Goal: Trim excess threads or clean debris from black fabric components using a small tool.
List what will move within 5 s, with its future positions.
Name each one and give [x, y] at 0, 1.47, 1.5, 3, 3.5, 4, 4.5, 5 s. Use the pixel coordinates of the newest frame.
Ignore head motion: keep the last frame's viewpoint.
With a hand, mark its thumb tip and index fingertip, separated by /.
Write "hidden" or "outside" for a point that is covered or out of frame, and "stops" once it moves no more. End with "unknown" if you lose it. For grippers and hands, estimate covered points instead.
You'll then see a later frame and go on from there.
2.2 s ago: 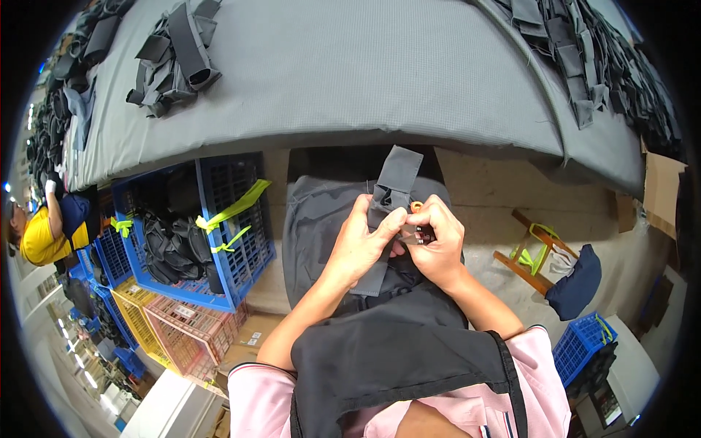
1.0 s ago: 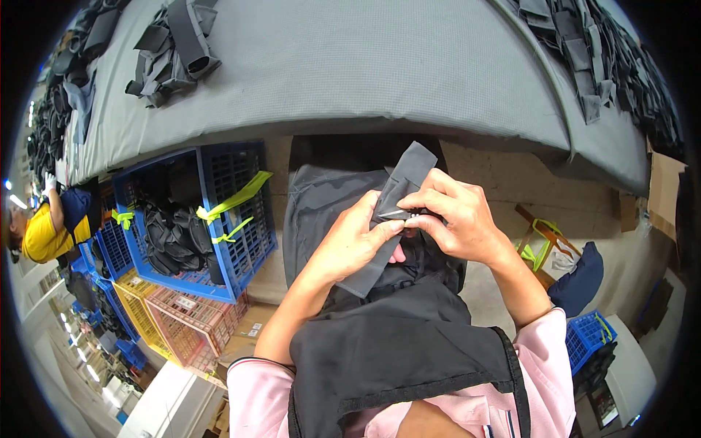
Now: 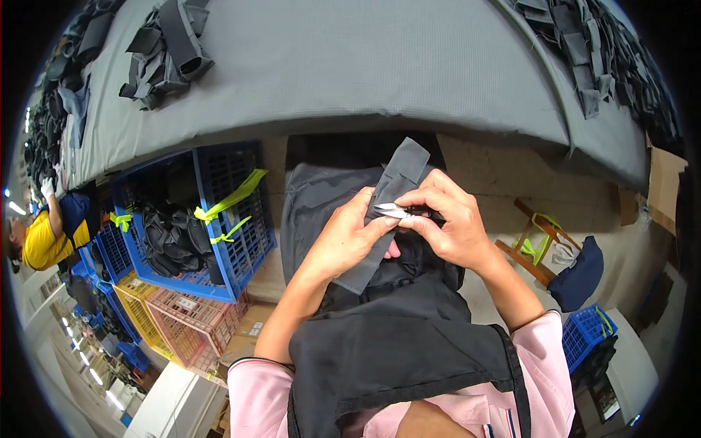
black thread snips with orange loop: [405, 212] [444, 199] [443, 196] [428, 188] [426, 190] [406, 186] stops
dark gray looped fabric strap: [382, 215] [375, 194] [375, 193] [380, 197] [385, 198] [393, 201] stops
left hand: [395, 216]/[393, 202] [376, 189]/[381, 172] [376, 190]/[382, 173] [382, 198]/[386, 181] [387, 207]/[389, 180] [398, 212]/[392, 179] stops
right hand: [407, 215]/[406, 203] [430, 207]/[437, 190] [431, 201]/[440, 183] [422, 191]/[431, 174] [424, 196]/[431, 178] [423, 196]/[415, 177] [424, 195]/[413, 174] [416, 188]/[416, 175]

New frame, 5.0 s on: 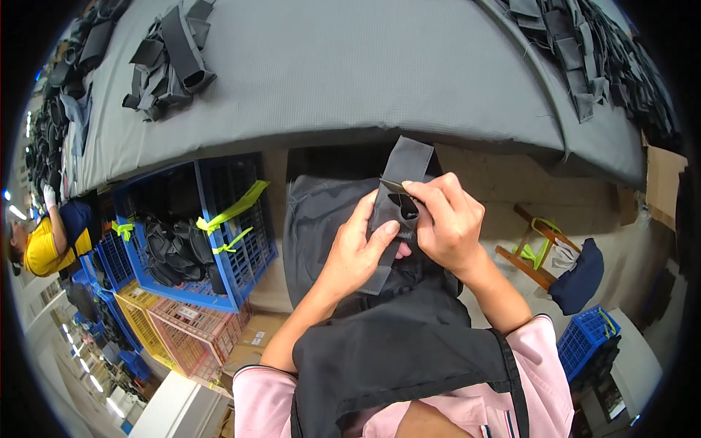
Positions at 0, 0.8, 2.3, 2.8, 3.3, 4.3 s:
black thread snips with orange loop: [403, 192] [392, 256] [404, 254] [402, 254] [418, 252] [399, 233]
dark gray looped fabric strap: [393, 214] [337, 191] [334, 192] [332, 187] [336, 182] [345, 187]
left hand: [396, 221]/[393, 191] [322, 159]/[341, 155] [313, 163]/[337, 154] [304, 161]/[338, 156] [316, 175]/[344, 162] [333, 158]/[348, 155]
right hand: [414, 199]/[414, 186] [394, 262]/[395, 248] [403, 259]/[401, 245] [394, 264]/[396, 245] [399, 262]/[403, 233] [400, 240]/[399, 221]

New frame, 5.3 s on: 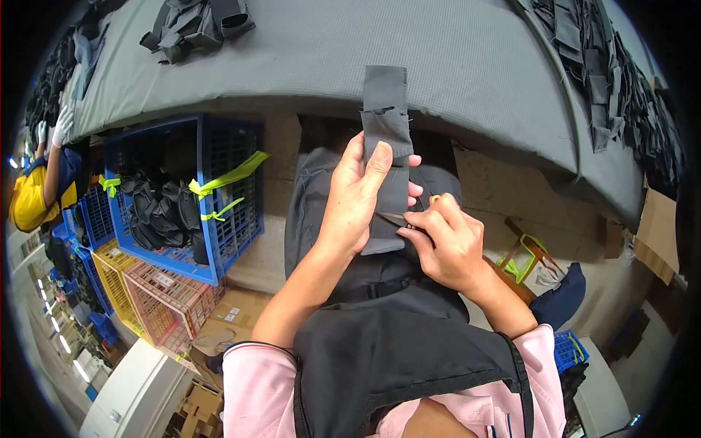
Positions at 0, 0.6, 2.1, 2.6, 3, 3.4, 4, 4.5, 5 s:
black thread snips with orange loop: [405, 223] [444, 175] [442, 218] [428, 214] [434, 198] [397, 265] [404, 255] [422, 193] [429, 200]
dark gray looped fabric strap: [388, 162] [400, 192] [397, 216] [399, 224] [387, 217] [366, 205] [383, 203] [393, 196] [399, 199]
left hand: [383, 139]/[395, 139] [402, 208]/[385, 154] [409, 235]/[401, 208] [411, 259]/[408, 214] [394, 193]/[393, 183] [348, 132]/[368, 141] [350, 125]/[377, 154] [398, 209]/[388, 202] [408, 199]/[391, 205]
right hand: [407, 232]/[414, 219] [423, 171]/[430, 169] [437, 224]/[444, 211] [425, 223]/[435, 208] [429, 206]/[436, 195] [400, 260]/[388, 240] [404, 239]/[400, 225] [397, 199]/[402, 204] [421, 205]/[433, 189]

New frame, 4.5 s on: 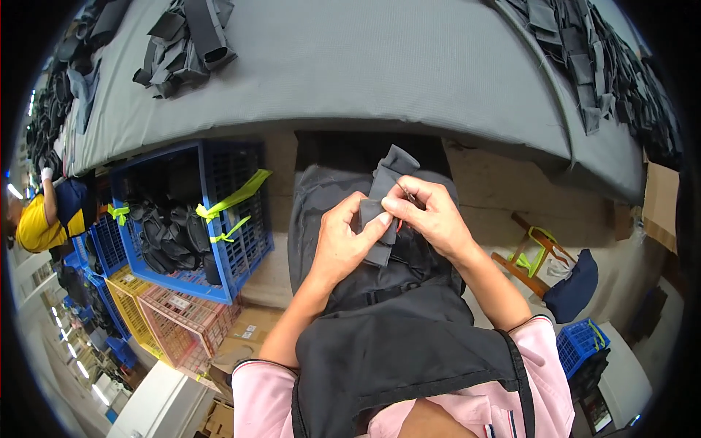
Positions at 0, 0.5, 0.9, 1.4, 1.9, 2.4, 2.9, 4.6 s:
black thread snips with orange loop: [410, 199] [416, 206] [416, 206] [419, 234] [429, 185] [426, 230] [429, 230] [407, 241]
dark gray looped fabric strap: [382, 206] [386, 208] [386, 208] [379, 220] [381, 218] [383, 221] [384, 220] [390, 226]
left hand: [389, 217]/[379, 211] [396, 208]/[381, 214] [398, 210]/[378, 220] [381, 195]/[388, 205] [376, 194]/[385, 203] [377, 195]/[361, 224] [382, 191]/[383, 214] [386, 201]/[383, 219]
right hand: [386, 208]/[392, 212] [410, 212]/[419, 195] [410, 210]/[418, 196] [401, 236]/[401, 199] [410, 196]/[418, 185] [416, 238]/[419, 220] [420, 236]/[427, 220] [409, 246]/[419, 239]

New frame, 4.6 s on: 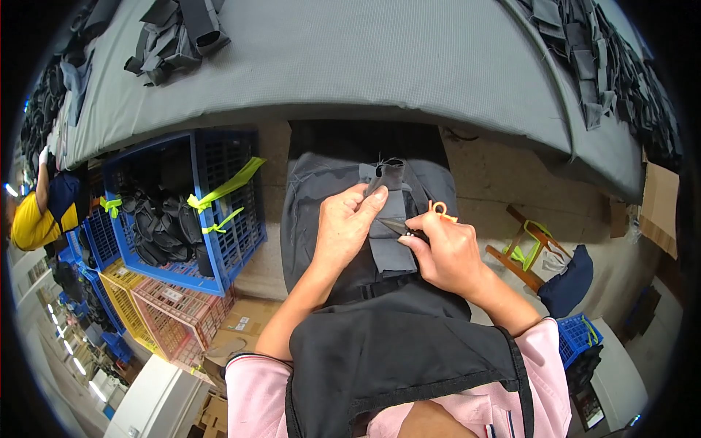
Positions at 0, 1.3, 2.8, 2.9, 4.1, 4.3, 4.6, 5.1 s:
black thread snips with orange loop: [405, 231] outside [452, 107] [450, 111] [421, 160] [421, 158] [429, 161] [416, 162]
dark gray looped fabric strap: [387, 216] [231, 8] stops
dark gray looped fabric strap: hidden outside [415, 121] [411, 130] [393, 170] [395, 168] stops
left hand: [384, 189]/[379, 208] [207, 32]/[207, 3] [405, 105]/[407, 108] [403, 103]/[407, 118] [384, 104]/[383, 141] [387, 103]/[380, 140] [387, 106]/[378, 142] [395, 112]/[378, 144]
right hand: [407, 237]/[417, 229] outside [442, 123]/[433, 103] [437, 130]/[428, 113] [431, 176]/[431, 148] [430, 171]/[432, 146] [434, 175]/[436, 149] [431, 177]/[430, 155]

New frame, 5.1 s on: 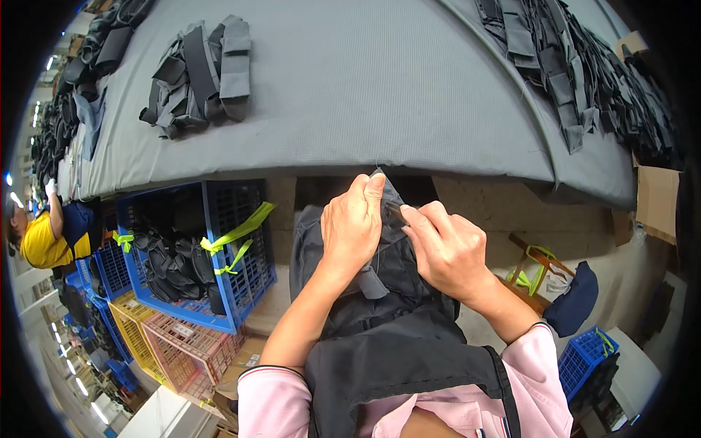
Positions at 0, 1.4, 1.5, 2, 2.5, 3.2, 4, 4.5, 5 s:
black thread snips with orange loop: [400, 217] [393, 239] [396, 237] [395, 239] [394, 241] [424, 207] [398, 245] [406, 242] [404, 213]
dark gray looped fabric strap: [386, 224] [369, 241] [370, 241] [367, 246] [373, 242] [386, 197] [368, 190] [364, 187] [363, 193]
left hand: [379, 174]/[368, 201] [375, 183]/[381, 224] [376, 183]/[382, 225] [374, 185]/[388, 223] [374, 185]/[378, 223] [377, 231]/[372, 199] [372, 232]/[348, 202] [371, 231]/[346, 201] [362, 207]/[365, 193]
right hand: [414, 228]/[410, 210] [411, 242]/[404, 231] [412, 241]/[406, 231] [403, 244]/[402, 242] [416, 241]/[408, 232] [407, 203]/[406, 197] [400, 255]/[400, 234] [403, 250]/[408, 233] [392, 219]/[399, 198]

